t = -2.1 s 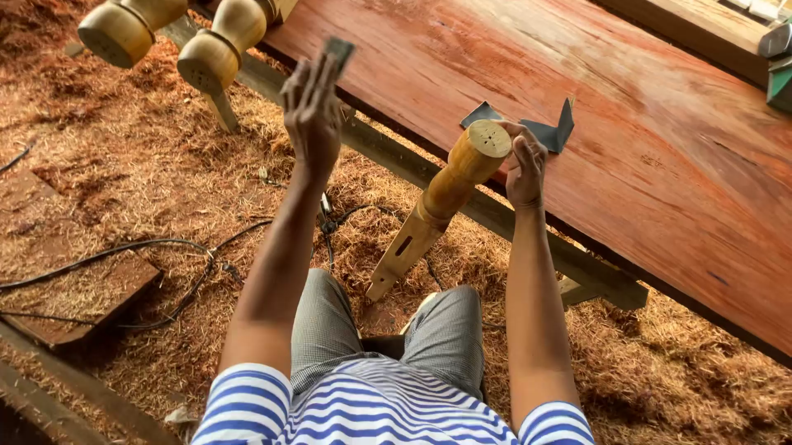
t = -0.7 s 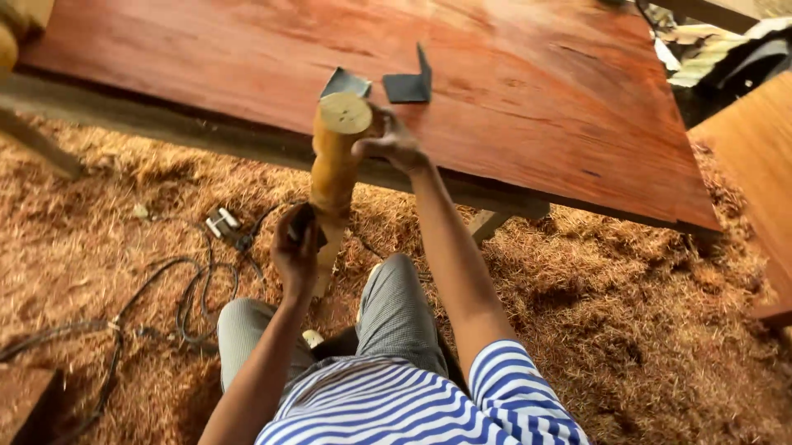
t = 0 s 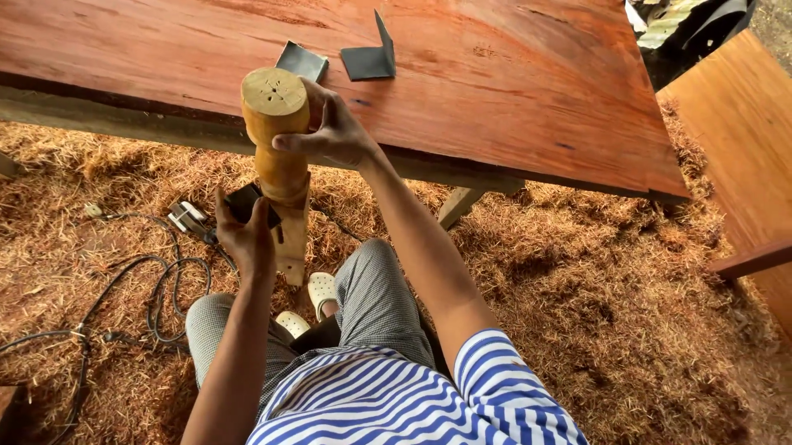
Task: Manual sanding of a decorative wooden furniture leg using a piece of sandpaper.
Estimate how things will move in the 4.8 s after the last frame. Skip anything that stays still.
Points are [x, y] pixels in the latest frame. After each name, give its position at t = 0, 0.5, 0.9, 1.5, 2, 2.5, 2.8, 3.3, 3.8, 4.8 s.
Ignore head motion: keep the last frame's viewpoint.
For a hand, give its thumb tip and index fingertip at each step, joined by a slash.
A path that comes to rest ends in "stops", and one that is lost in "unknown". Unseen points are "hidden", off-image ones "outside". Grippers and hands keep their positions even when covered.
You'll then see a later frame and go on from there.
small folded dark sandpaper: [249, 204] [246, 202] [249, 201] [241, 192] [236, 192] [240, 190] [247, 201] [247, 196] [248, 195] [255, 206]
left hand: [266, 202]/[216, 190] [257, 194]/[230, 179] [260, 194]/[245, 187] [253, 185]/[245, 183] [248, 184]/[238, 182] [253, 185]/[245, 182] [263, 198]/[251, 188] [256, 192]/[242, 185] [261, 194]/[244, 192] [268, 205]/[247, 197]
right hand: [279, 148]/[267, 84] [280, 156]/[273, 77] [272, 156]/[269, 94] [265, 155]/[269, 96] [270, 180]/[259, 103] [273, 179]/[264, 98] [278, 175]/[273, 91] [299, 166]/[291, 102] [280, 184]/[279, 121] [283, 184]/[285, 112]

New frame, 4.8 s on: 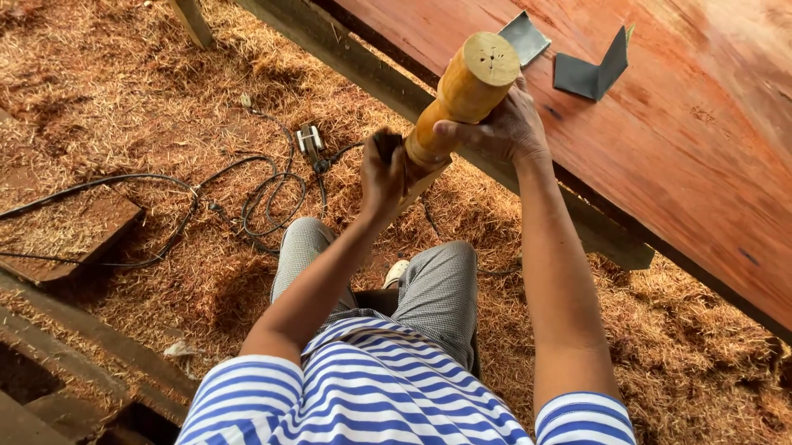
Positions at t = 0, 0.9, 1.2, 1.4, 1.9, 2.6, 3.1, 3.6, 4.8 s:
turned wooden furniture leg: [434, 136] [433, 136] [433, 138] [438, 140] [437, 152] [449, 160] [451, 155] [454, 156] [440, 156]
small folded dark sandpaper: [389, 145] [387, 139] [391, 132] [394, 137] [399, 148] [409, 171] [406, 154] [407, 160] [405, 149]
left hand: [400, 150]/[386, 133] [401, 146]/[391, 132] [399, 134]/[394, 123] [408, 144]/[401, 139] [411, 151]/[404, 144] [419, 182]/[410, 158] [416, 162]/[411, 149] [415, 169]/[408, 151] [411, 158]/[406, 142]
right hand: [437, 137]/[469, 76] [436, 137]/[465, 81] [438, 139]/[466, 82] [452, 134]/[474, 56] [493, 149]/[490, 59] [519, 76]/[520, 71] [511, 77]/[509, 74] [508, 78]/[508, 72] [502, 74]/[503, 67]

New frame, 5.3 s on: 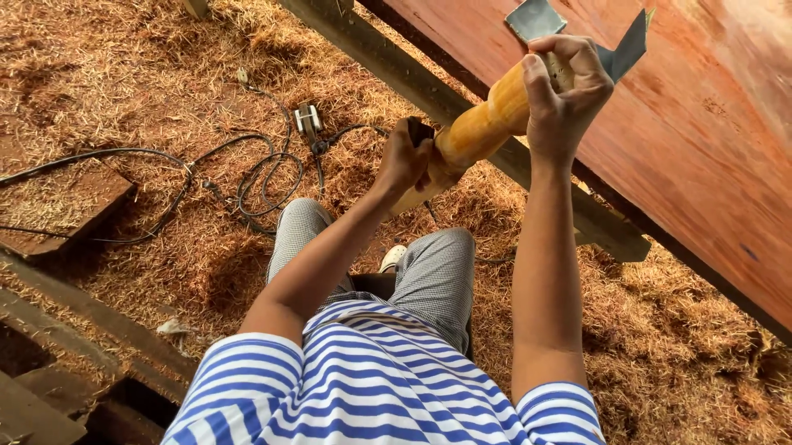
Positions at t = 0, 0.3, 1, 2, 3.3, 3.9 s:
small folded dark sandpaper: [421, 131] [417, 139] [413, 142] [408, 153] [410, 146] [411, 138]
left hand: [428, 142]/[422, 126] [425, 150]/[421, 136] [422, 152]/[417, 140] [418, 159]/[411, 142] [422, 156]/[416, 145] [422, 147]/[416, 135]
right hand: [535, 57]/[535, 52] [537, 55]/[537, 52] [535, 56]/[534, 51] [532, 55]/[530, 51] [530, 59]/[533, 52] [475, 101]/[567, 79]

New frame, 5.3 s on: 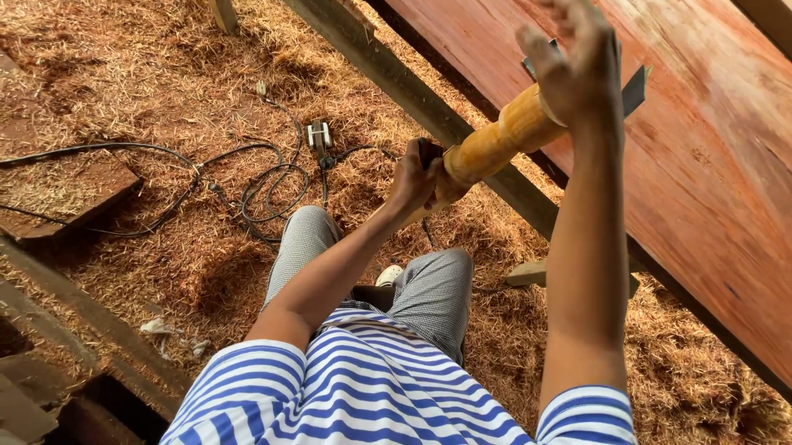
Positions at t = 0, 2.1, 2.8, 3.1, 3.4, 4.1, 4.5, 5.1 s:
turned wooden furniture leg: [474, 158] [474, 158] [472, 147] [472, 153] [460, 132] [461, 151] [471, 145] [473, 148]
small folded dark sandpaper: [429, 152] [442, 125] [440, 134] [440, 149] [431, 117] [435, 145] stops
left hand: [438, 158]/[432, 149] [450, 130]/[443, 113] [447, 140]/[440, 120] [447, 152]/[448, 144] [440, 128]/[439, 124] [439, 152]/[439, 134] [440, 155]/[443, 144] [440, 147]/[433, 131]

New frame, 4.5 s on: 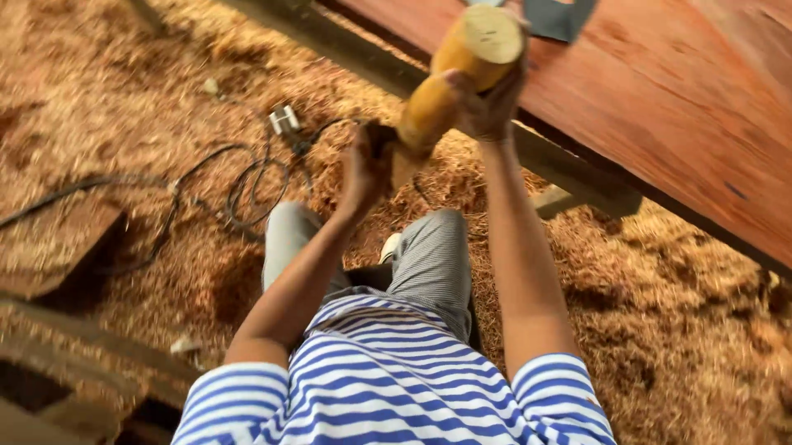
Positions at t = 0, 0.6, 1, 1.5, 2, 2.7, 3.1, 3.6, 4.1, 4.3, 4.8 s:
turned wooden furniture leg: [427, 116] [424, 121] [420, 120] [410, 121] [398, 110] [398, 108] stops
small folded dark sandpaper: [381, 137] [379, 132] [363, 163] [363, 150] [360, 139] [357, 125] [357, 113] [359, 127] [363, 133] [357, 102] [356, 105]
left hand: [389, 141]/[389, 128] [386, 132]/[377, 116] [374, 165]/[363, 147] [373, 155]/[359, 136] [371, 143]/[346, 121] [365, 128]/[344, 103] [365, 119]/[348, 96] [367, 128]/[345, 102] [370, 134]/[349, 108] [366, 109]/[345, 88] [366, 112]/[348, 94]
right hand: [446, 79]/[493, 19] [452, 75]/[494, 16] [449, 71]/[490, 16] [436, 83]/[440, 29] [396, 43]/[430, 3] [393, 45]/[430, 5] [394, 48]/[436, 6] stops

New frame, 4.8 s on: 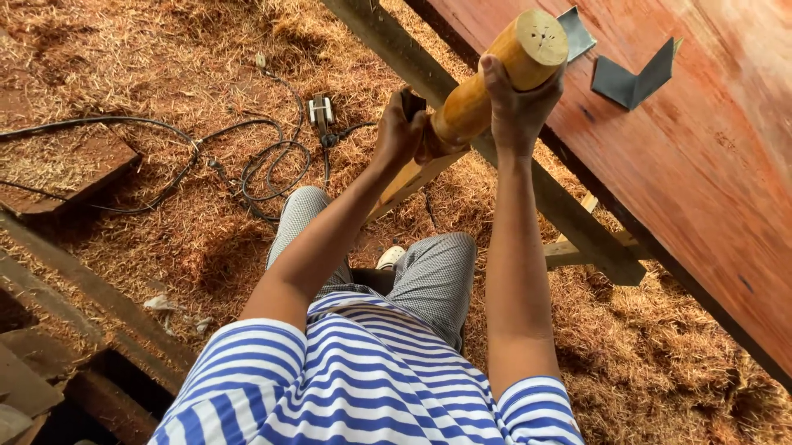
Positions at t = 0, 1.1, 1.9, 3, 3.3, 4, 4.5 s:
small folded dark sandpaper: [412, 104] [389, 128] [409, 115] [411, 113] [410, 117] [416, 106] [412, 106]
left hand: [420, 113]/[408, 91] [400, 130]/[396, 126] [422, 124]/[410, 101] [423, 118]/[413, 102] [422, 124]/[414, 113] [425, 113]/[414, 98] [422, 117]/[414, 103]

